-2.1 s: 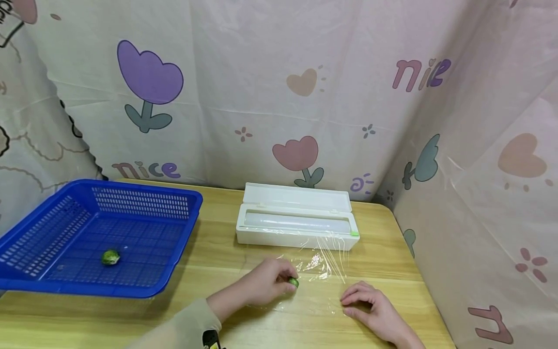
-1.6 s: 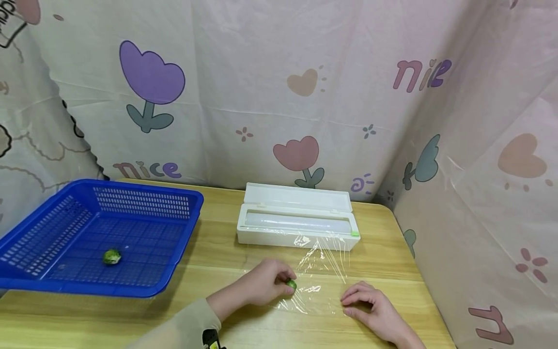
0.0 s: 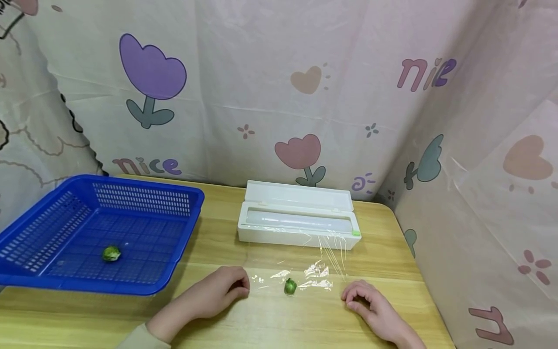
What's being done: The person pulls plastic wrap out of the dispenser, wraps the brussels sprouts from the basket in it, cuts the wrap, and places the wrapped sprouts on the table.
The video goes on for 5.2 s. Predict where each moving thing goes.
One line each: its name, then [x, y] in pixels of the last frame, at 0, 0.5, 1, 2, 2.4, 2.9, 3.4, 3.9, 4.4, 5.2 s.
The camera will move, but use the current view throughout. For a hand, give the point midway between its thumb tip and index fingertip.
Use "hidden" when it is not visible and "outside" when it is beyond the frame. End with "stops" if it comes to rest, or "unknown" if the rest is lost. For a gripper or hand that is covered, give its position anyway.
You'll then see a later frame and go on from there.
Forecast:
small green brussels sprout: [290, 286] [290, 286] [290, 286] [290, 286] [290, 286] [290, 286] [293, 284] [293, 280] [292, 275] [292, 269]
clear plastic wrap sheet: [297, 274] [297, 269] [297, 268] [296, 268] [297, 268] [297, 268] [296, 267] [297, 265] stops
left hand: [241, 297] [243, 287] [244, 281] [242, 283] [245, 279] [278, 282] [288, 291] [287, 287] [287, 283] [287, 272]
right hand: [343, 309] [342, 292] [342, 287] [340, 288] [342, 285] [308, 286] [288, 291] [286, 288] [287, 281] [286, 275]

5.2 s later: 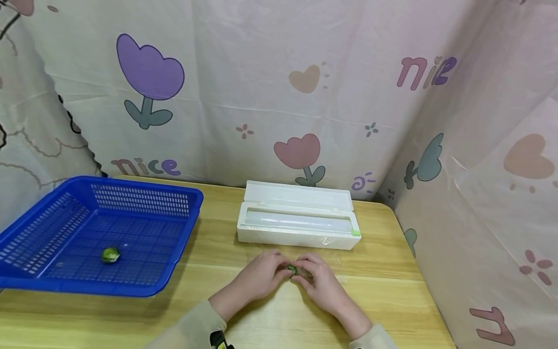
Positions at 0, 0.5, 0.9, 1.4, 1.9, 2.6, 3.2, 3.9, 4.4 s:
small green brussels sprout: [291, 269] [290, 266] [291, 261] stops
clear plastic wrap sheet: [295, 262] [294, 259] [295, 257] [293, 255] [293, 253] [293, 254] [293, 255] [279, 258] [279, 258]
left hand: [287, 273] [285, 270] [286, 264] [285, 261] [283, 260] [284, 260] [284, 260] [295, 254] [308, 256]
right hand: [285, 275] [285, 267] [284, 265] [285, 261] [284, 258] [285, 259] [286, 260] [318, 243] [346, 233]

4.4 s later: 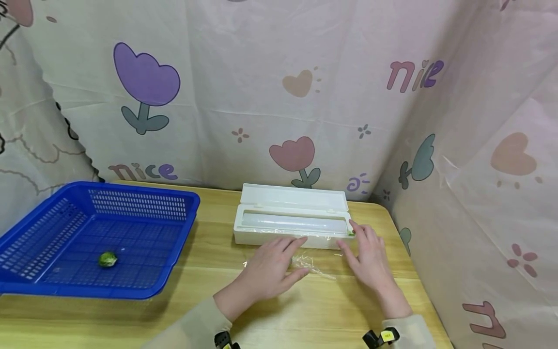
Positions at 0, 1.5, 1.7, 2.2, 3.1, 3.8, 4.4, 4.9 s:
left hand: [303, 255] [354, 253] [361, 253] [362, 252] [353, 255] [325, 251] [291, 248] [264, 245]

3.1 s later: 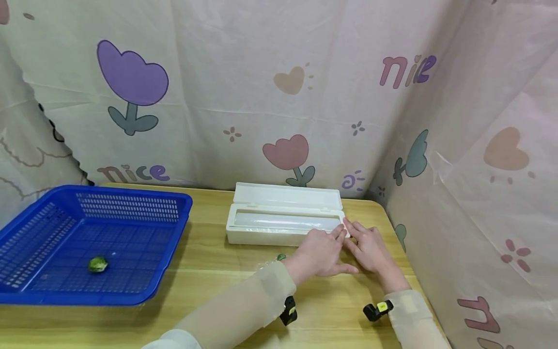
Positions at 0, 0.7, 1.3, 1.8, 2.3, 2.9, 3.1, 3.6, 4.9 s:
clear plastic wrap sheet: [270, 258] [270, 258] [270, 258] [270, 258] [270, 258] [270, 258] [270, 258] [285, 257] [284, 262]
left hand: [348, 253] [320, 250] [285, 248] [258, 245] [236, 242] [236, 237] [238, 231] [238, 234] [229, 266]
right hand: [339, 230] [338, 232] [339, 232] [339, 232] [340, 232] [340, 232] [339, 232] [335, 240] [337, 266]

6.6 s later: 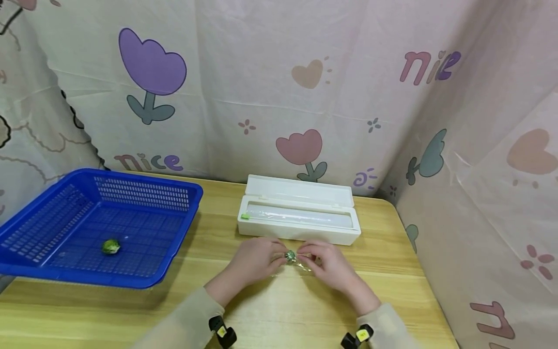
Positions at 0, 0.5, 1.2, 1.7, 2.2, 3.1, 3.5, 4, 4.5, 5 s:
small green brussels sprout: [290, 257] [289, 254] [286, 255] [289, 256] [289, 256] [288, 261] [288, 264] stops
clear plastic wrap sheet: [293, 259] [290, 256] [289, 258] [289, 258] [284, 269] [289, 277] [297, 285] [280, 282] [283, 270] [286, 259]
left hand: [282, 260] [285, 257] [285, 258] [284, 257] [285, 262] [283, 269] [279, 270] [281, 273] [282, 269] [284, 268]
right hand: [295, 259] [285, 259] [284, 258] [281, 259] [283, 260] [282, 267] [282, 270] [286, 273] stops

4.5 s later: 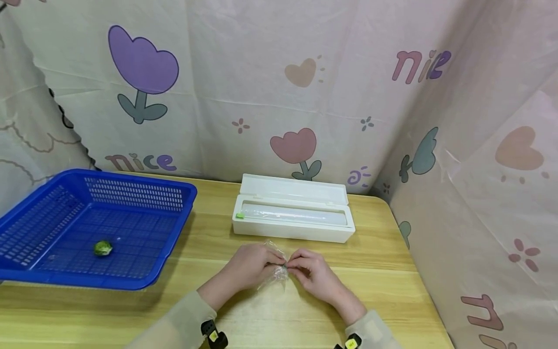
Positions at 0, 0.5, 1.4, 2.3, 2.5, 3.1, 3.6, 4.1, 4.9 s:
clear plastic wrap sheet: [278, 269] [281, 258] [282, 255] [282, 258] [284, 257] [285, 264] [283, 270] stops
left hand: [278, 268] [279, 266] [276, 273] [277, 274] [277, 270] [275, 253] [276, 265] stops
right hand: [281, 274] [278, 273] [280, 264] [278, 261] [277, 265] [274, 270] stops

